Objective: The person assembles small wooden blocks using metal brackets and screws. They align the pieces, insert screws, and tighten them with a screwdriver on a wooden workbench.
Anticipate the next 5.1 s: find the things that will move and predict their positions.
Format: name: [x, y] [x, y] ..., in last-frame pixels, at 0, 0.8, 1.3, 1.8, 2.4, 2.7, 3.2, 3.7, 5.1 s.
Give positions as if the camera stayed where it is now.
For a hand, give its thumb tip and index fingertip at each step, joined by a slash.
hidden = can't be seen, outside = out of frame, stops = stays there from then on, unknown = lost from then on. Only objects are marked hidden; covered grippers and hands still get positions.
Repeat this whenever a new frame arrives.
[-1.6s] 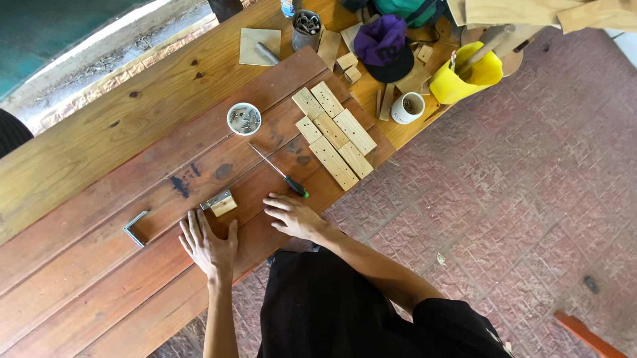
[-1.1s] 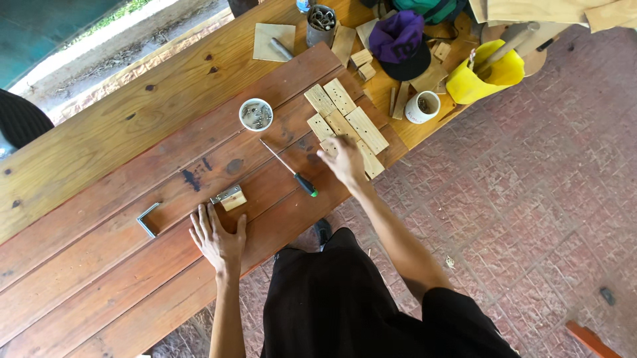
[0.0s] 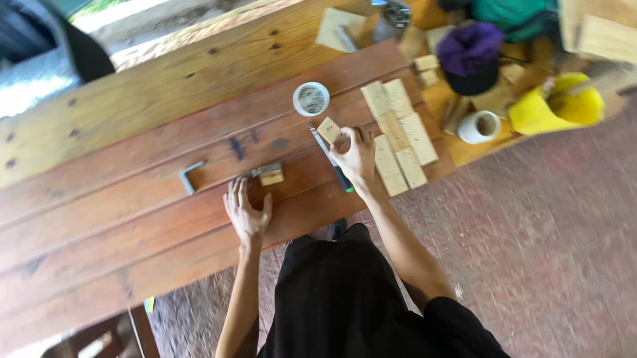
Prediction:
small drilled wooden block: [330, 131] [234, 182] [246, 178] stops
wooden block with metal bracket: [271, 174] [216, 200] [230, 192] [225, 195] [222, 196] [222, 197] [227, 200] [228, 203] [229, 210]
left hand: [271, 194]/[243, 177] [238, 185]/[236, 185] [250, 182]/[245, 178] stops
right hand: [336, 147]/[345, 131] [265, 188]/[260, 162] [268, 191]/[264, 171] [265, 193]/[260, 174] [262, 196]/[260, 175] [262, 196]/[262, 176] [264, 199]/[263, 176] [264, 200]/[264, 178] [297, 103]/[301, 99]

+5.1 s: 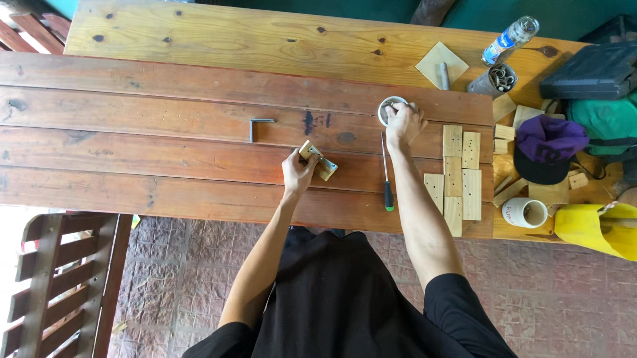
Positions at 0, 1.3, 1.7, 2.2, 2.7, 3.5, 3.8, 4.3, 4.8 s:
right hand: [388, 109]/[394, 108] [314, 152]/[312, 148] [313, 154]/[313, 150] [314, 151]/[318, 153] [310, 151]/[316, 149] [314, 151]/[317, 148] [311, 151]/[318, 150] [314, 148]/[317, 149] [315, 146]/[319, 156]

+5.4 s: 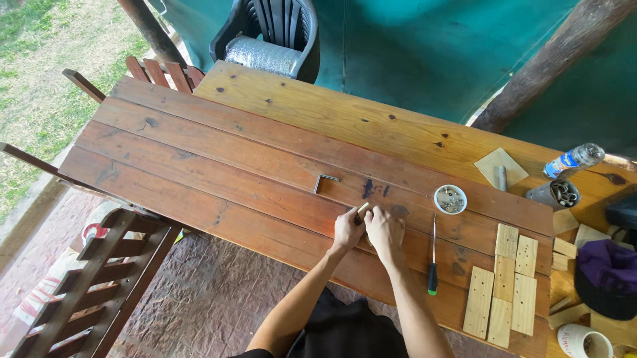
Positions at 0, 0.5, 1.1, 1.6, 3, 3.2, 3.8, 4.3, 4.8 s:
screwdriver with black and green handle: [434, 259] [434, 259] [438, 249] [414, 245] [392, 243] stops
left hand: [368, 219]/[364, 213] [370, 219]/[365, 208] [371, 214]/[366, 202] [368, 207]/[365, 193] [367, 210]/[367, 199] stops
right hand: [369, 211]/[371, 220] [387, 221]/[391, 227] [424, 266]/[432, 255] [417, 267]/[421, 251] [398, 262]/[394, 244] [399, 261]/[393, 243] [400, 256]/[395, 241] [398, 250]/[397, 240] [395, 247]/[394, 239]

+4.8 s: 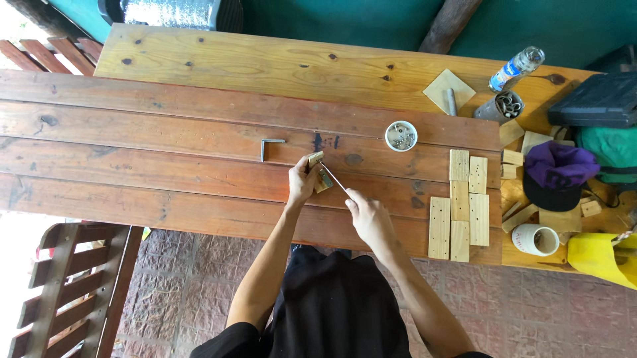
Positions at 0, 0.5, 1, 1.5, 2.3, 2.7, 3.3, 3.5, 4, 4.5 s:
small drilled wooden block: [316, 158] [315, 157] [315, 155] [312, 157] [308, 166] [307, 168] [305, 169] [303, 172] stops
screwdriver with black and green handle: [347, 193] [351, 190] [350, 185] [356, 186] [379, 203] stops
left hand: [320, 165]/[318, 155] [319, 164]/[318, 154] [319, 164]/[318, 154] [317, 164]/[315, 153] [314, 163]/[309, 153] [310, 163]/[305, 156] [310, 166]/[308, 160] [310, 170]/[308, 165] [302, 169]/[309, 166] [305, 166]/[310, 163]
right hand: [350, 199]/[348, 191] [354, 196]/[353, 190] [355, 195]/[352, 189] [357, 199]/[358, 194] [395, 134]/[391, 132] [387, 140]/[384, 139] [323, 173]/[324, 170] [321, 179]/[322, 176] [317, 176]/[314, 174] [316, 177]/[315, 177]

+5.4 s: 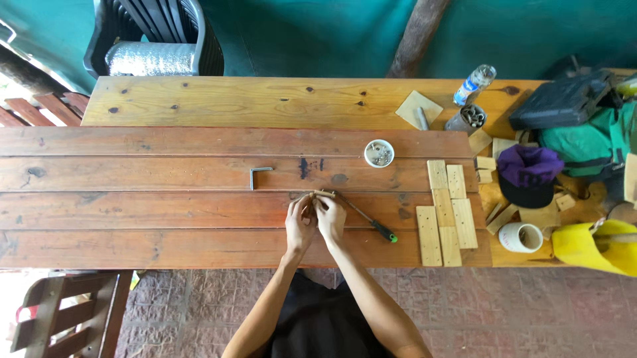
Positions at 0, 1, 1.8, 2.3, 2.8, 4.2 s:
left hand: [310, 215]/[308, 194] [313, 203]/[310, 197] [311, 205]/[310, 198] [310, 206]/[310, 198] [312, 205]/[312, 198] [311, 191]/[310, 187]
right hand: [315, 198]/[315, 196] [313, 198]/[315, 199] [311, 198]/[314, 200] [310, 197]/[313, 202] [312, 198]/[314, 204] [371, 238]/[377, 222]

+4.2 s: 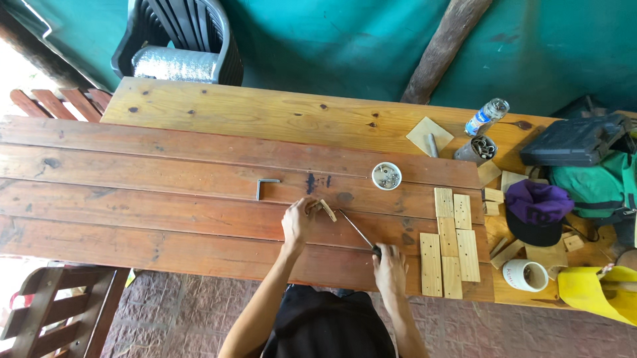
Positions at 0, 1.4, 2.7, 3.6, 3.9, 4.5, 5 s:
small drilled wooden block: [314, 207] [304, 187] [323, 217] stops
wooden block with metal bracket: [328, 210] [324, 190] [340, 221] stops
screwdriver with black and green handle: [370, 245] [348, 230] [357, 257] stops
left hand: [316, 205]/[314, 201] [309, 191]/[308, 179] [327, 218]/[331, 210] stops
right hand: [371, 258]/[378, 242] [358, 244]/[355, 229] [357, 266]/[360, 263] [356, 261]/[350, 251] [351, 266]/[353, 251] [356, 260]/[359, 256] [360, 258]/[350, 258]

